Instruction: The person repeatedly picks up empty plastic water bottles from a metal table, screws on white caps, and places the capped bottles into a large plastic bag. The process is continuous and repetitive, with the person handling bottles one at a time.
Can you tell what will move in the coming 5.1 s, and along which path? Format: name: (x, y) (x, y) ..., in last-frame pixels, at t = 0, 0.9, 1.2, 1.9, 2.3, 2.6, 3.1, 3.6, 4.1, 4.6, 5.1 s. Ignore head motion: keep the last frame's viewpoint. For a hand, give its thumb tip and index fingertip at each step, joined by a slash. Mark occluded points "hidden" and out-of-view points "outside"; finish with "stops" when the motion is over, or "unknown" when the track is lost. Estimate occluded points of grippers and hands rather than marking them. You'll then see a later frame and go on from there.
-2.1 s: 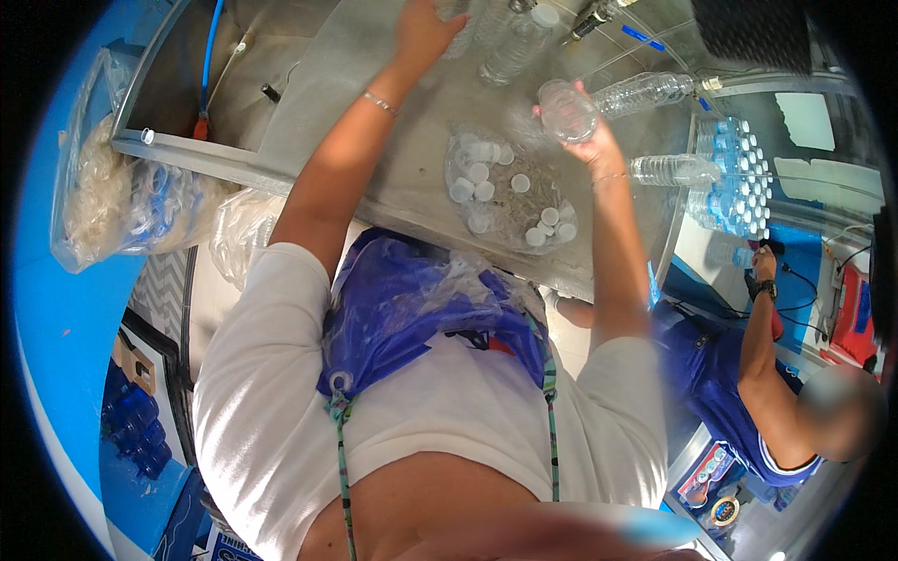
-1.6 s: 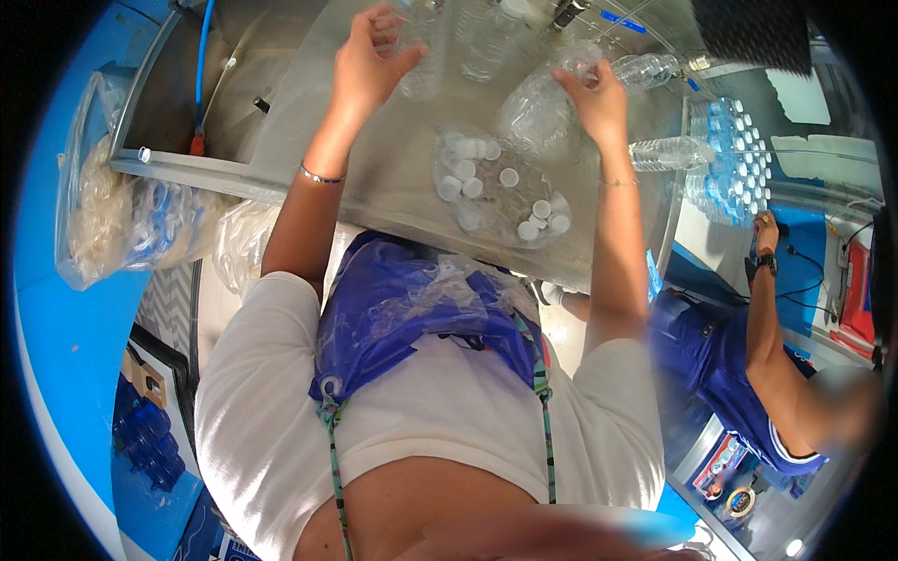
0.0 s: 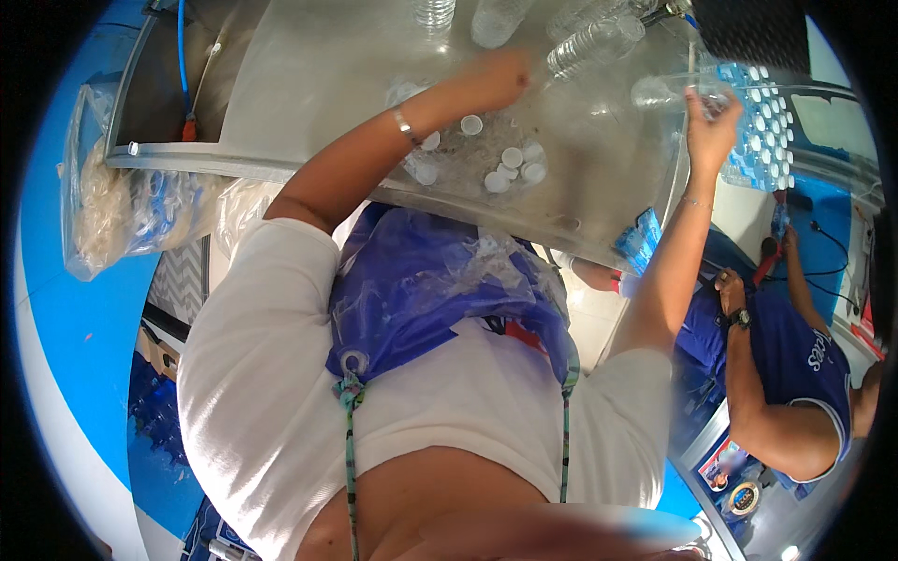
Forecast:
clear plastic bottle: (435, 14) (435, 14) (435, 14) (435, 14) (435, 14) (435, 14) (435, 14) (435, 14) (435, 14) outside (421, 102)
clear plastic bottle: (678, 95) (688, 123) (664, 170) (662, 91) (601, 7) stops
clear plastic bottle: (595, 45) (595, 45) (595, 45) (614, 8) (610, 30) (596, 51) (524, 125) (520, 101) (607, 120) (639, 156) (639, 156)
left hand: (520, 91)/(517, 84) (622, 108)/(627, 113) (647, 92)/(654, 95) (631, 37)/(651, 24) (614, 58)/outside (580, 95)/(570, 27) (529, 134)/(567, 127) (500, 143)/(508, 85) (476, 29)/outside (476, 28)/outside (480, 136)/(504, 106)
right hand: (683, 89)/(723, 91) (670, 100)/(642, 92) (707, 133)/(690, 131) (672, 83)/(708, 89) (619, 30)/(636, 8) (632, 40)/(638, 23) (645, 52)/(634, 35) (581, 45)/(585, 56) (659, 104)/(672, 118) (668, 89)/(709, 84) (558, 22)/(548, 10)

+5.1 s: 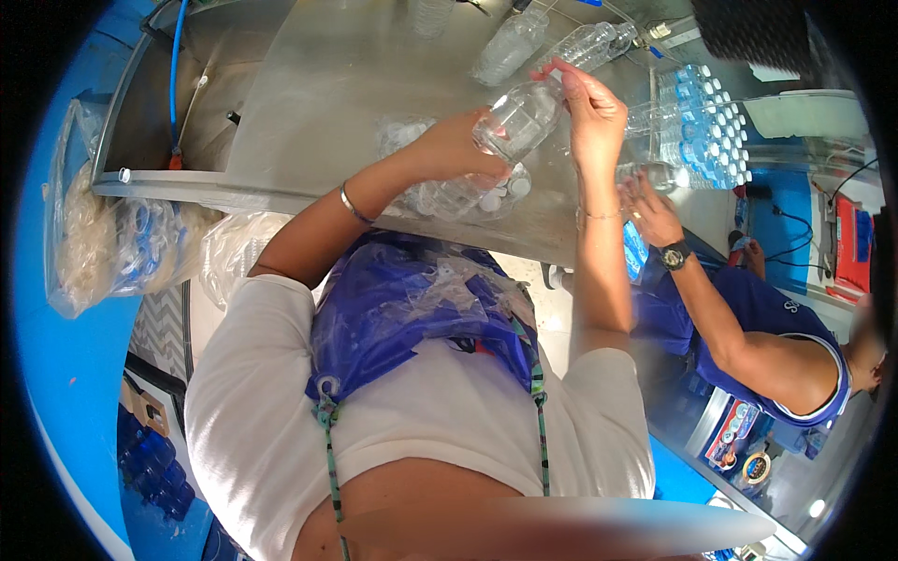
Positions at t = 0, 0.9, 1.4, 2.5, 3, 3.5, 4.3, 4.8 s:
clear plastic bottle: (498, 140) (557, 177) (623, 171) hidden hidden hidden hidden hidden
left hand: (510, 171)/(517, 145) (547, 216)/(556, 169) (576, 207)/(589, 167) (276, 277)/(278, 278) (284, 256)/(274, 248) (291, 263)/(280, 250) (280, 264)/(274, 255) (279, 256)/(279, 255)
right hand: (565, 74)/(553, 62) (633, 124)/(624, 136) (658, 156)/(668, 163) (246, 256)/(247, 255) (299, 237)/(300, 234) (309, 248)/(303, 236) (320, 251)/(310, 253) (317, 246)/(311, 250)

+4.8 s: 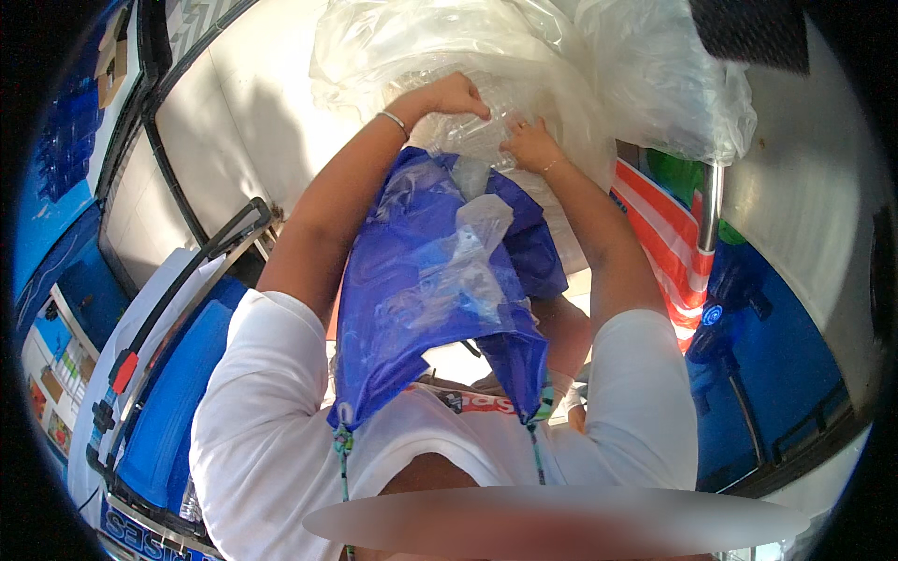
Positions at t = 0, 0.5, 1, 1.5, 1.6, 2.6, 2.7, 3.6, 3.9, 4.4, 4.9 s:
clear plastic bottle: (786, 518) (786, 518) (786, 518) (786, 518) (786, 518) (795, 507) (803, 500) hidden hidden hidden hidden
bunch of empty clear bottles: (456, 126) (443, 163) hidden hidden hidden hidden hidden hidden hidden hidden hidden
clear plastic bottle: hidden (483, 123) (508, 233) (773, 523) (784, 514) (771, 465) (779, 460) (791, 499) (762, 496) (734, 516) (787, 496)
clear plastic bottle: hidden hidden (436, 193) (799, 453) (801, 440) stops
left hand: (480, 119)/(474, 107) (410, 174)/(428, 161) unknown
right hand: (519, 164)/(506, 153) (499, 160)/(488, 136) (489, 349)/(504, 296) (743, 553)/(764, 528) (751, 537)/(769, 525) (767, 472)/(775, 481) (772, 469)/(780, 476) (794, 522)/(802, 516) (792, 508)/(796, 485) (773, 532)/(773, 507) (792, 515)/(793, 511)

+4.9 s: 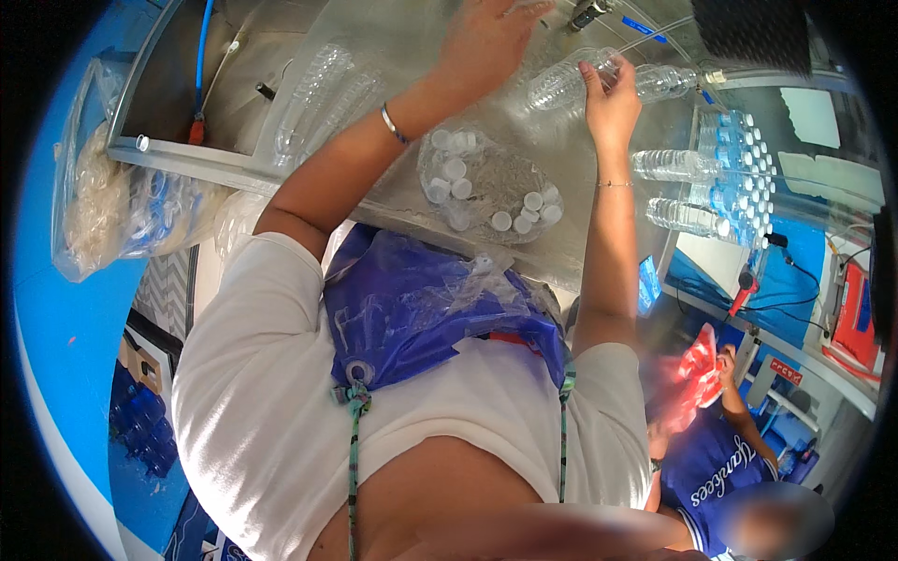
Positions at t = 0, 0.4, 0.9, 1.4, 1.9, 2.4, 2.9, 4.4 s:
clear plastic bottle: (685, 217) (685, 217) (685, 217) (685, 217) (690, 192) (678, 161) hidden hidden
clear plastic bottle: (673, 165) (673, 165) (673, 165) (673, 165) (673, 165) (673, 165) (700, 162) (698, 160)
clear plastic bottle: (416, 107) (416, 107) (405, 136) (614, 183) (620, 149) (614, 157) (665, 220) (671, 160)
left hand: (524, 29)/(551, 7) (502, 25)/(520, 6) (497, 25)/(512, 4) (585, 195)/(616, 163) (605, 170)/(611, 131) (605, 178)/(612, 134) (664, 183)/(673, 143) (586, 150)/(591, 126)
right hand: (579, 66)/(608, 62) (543, 90)/(575, 75) (417, 109)/(472, 78) (602, 194)/(651, 180) (659, 187)/(681, 197) (677, 194)/(687, 197) (680, 208)/(710, 215) (678, 157)/(705, 153)

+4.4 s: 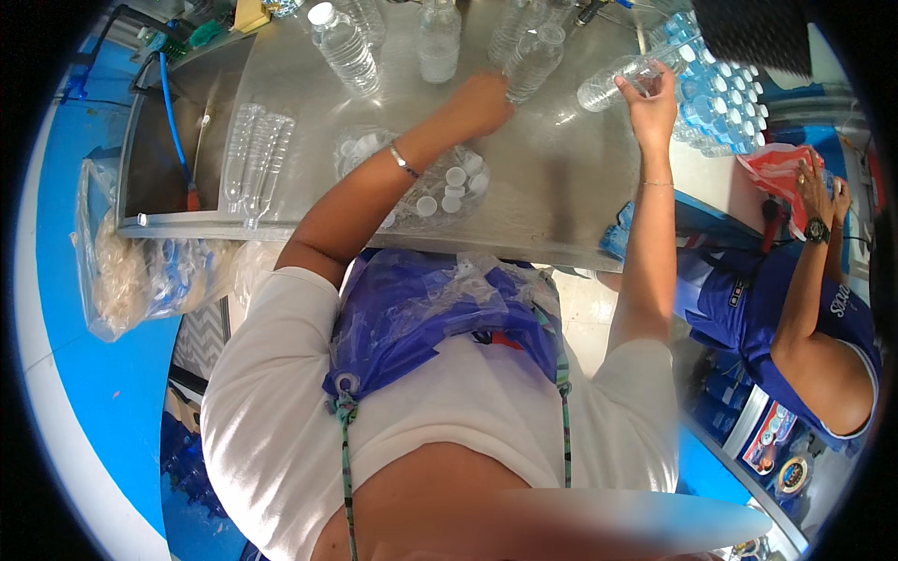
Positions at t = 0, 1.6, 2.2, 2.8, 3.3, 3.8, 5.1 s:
clear plastic bottle: (533, 60) (533, 60) (533, 60) (533, 60) (533, 60) (533, 60) (511, 63)
clear plastic bottle: (615, 86) (606, 84) (646, 144) (608, 106) (530, 17) stops
right hand: (613, 77)/(647, 62) (608, 72)/(644, 61) (627, 117)/(596, 121) (617, 92)/(648, 83) (500, 148)/(500, 132) (455, 112)/(453, 106) (522, 39)/(525, 13)

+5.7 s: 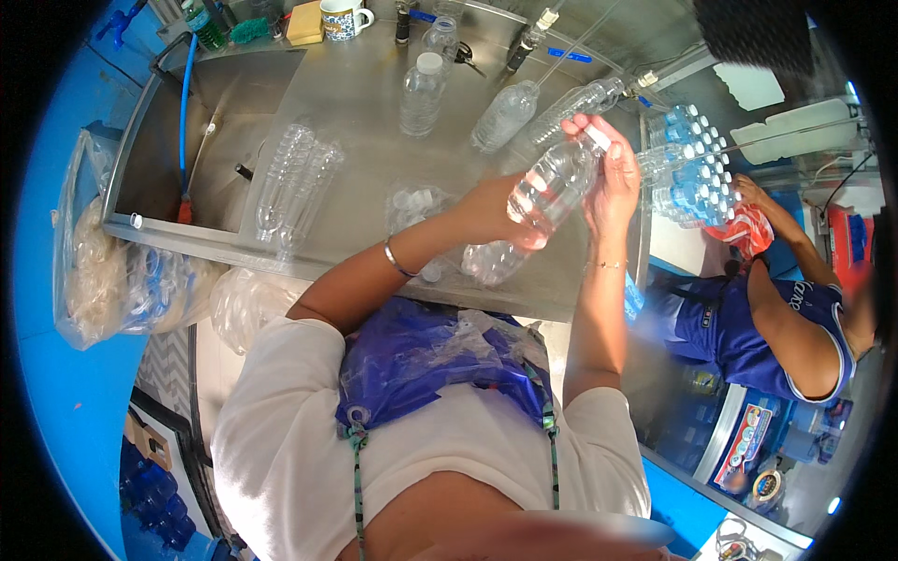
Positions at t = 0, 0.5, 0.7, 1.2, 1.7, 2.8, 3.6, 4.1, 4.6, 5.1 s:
clear plastic bottle: (540, 201) (493, 239) (514, 204) (537, 202) (631, 220) hidden hidden (635, 225) (664, 189) (661, 196)
clear plastic bottle: (421, 95) (421, 95) (421, 95) (421, 95) (420, 85) (545, 241) (575, 256) (611, 223) (660, 222) (652, 224)
left hand: (538, 239)/(551, 196) (480, 265)/(527, 260) (497, 259)/(509, 211) (487, 183)/(460, 128) (440, 117)/(404, 83) (542, 273)/(555, 229) (561, 286)/(575, 250) (599, 252)/(596, 206) (638, 237)/(643, 194) (502, 141)/(477, 87)
right hand: (611, 147)/(594, 120) (606, 178)/(581, 164) (574, 147)/(569, 154) (590, 179)/(602, 187) (662, 203)/(679, 208) (625, 183)/(602, 179) (644, 201)/(634, 207) (656, 209)/(668, 209) (685, 177)/(692, 172) (474, 238)/(465, 231)

